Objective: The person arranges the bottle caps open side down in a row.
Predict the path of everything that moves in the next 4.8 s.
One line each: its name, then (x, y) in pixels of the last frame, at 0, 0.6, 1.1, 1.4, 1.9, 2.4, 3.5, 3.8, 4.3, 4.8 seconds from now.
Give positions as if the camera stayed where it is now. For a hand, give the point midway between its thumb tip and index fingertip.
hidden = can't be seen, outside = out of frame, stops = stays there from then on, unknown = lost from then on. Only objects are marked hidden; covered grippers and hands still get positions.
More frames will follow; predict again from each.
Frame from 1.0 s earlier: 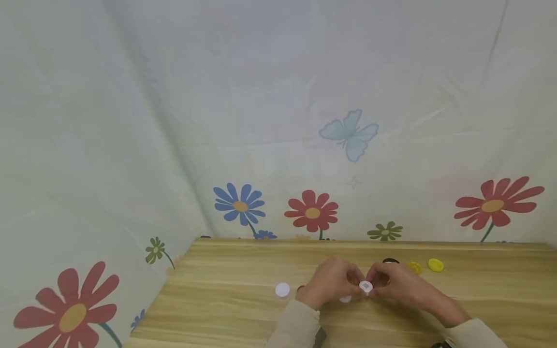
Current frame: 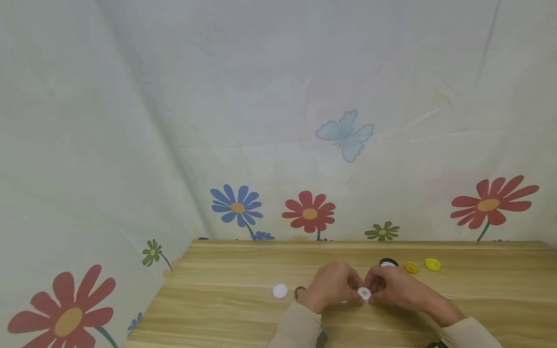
large black bottle cap: (388, 263) (387, 266) (389, 267) (388, 266) (386, 268) (379, 264) (383, 269) (385, 275) (385, 284) (386, 289)
left hand: (356, 292) (364, 274) (373, 265) (373, 265) (373, 267) (370, 263) (373, 267) (375, 274) (374, 282) (374, 287)
right hand: (359, 292) (373, 267) (381, 263) (381, 265) (379, 266) (378, 262) (379, 266) (381, 276) (381, 283) (383, 288)

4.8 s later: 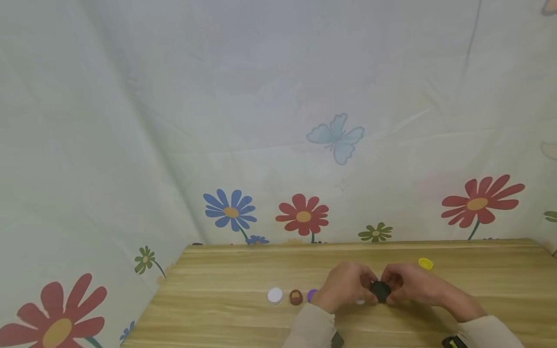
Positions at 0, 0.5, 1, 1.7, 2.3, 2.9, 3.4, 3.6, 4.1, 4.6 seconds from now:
golden orange bottle cap: hidden hidden (403, 269) (405, 270) (401, 271) (397, 266) (397, 268) (397, 271) (400, 282) (401, 290)
left hand: (368, 288) (370, 289) (378, 272) (393, 269) (392, 269) (388, 264) (387, 266) (387, 270) (392, 280) (393, 290)
right hand: (377, 289) (377, 291) (389, 266) (398, 271) (396, 271) (392, 262) (389, 264) (390, 269) (397, 280) (398, 287)

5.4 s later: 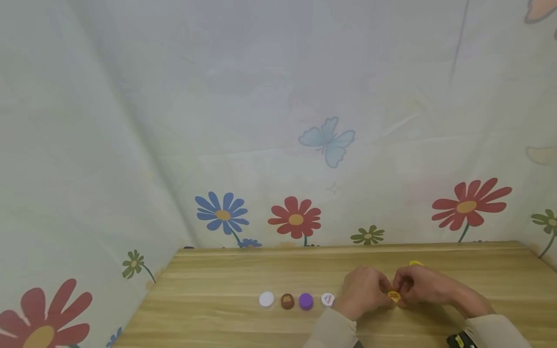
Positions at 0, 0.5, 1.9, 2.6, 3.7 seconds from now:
bright yellow bottle cap: (416, 263) hidden (415, 273) (410, 271) (416, 291)
left hand: (385, 294) (390, 283) unknown
right hand: (390, 293) (395, 275) (408, 268) (404, 266) (411, 289)

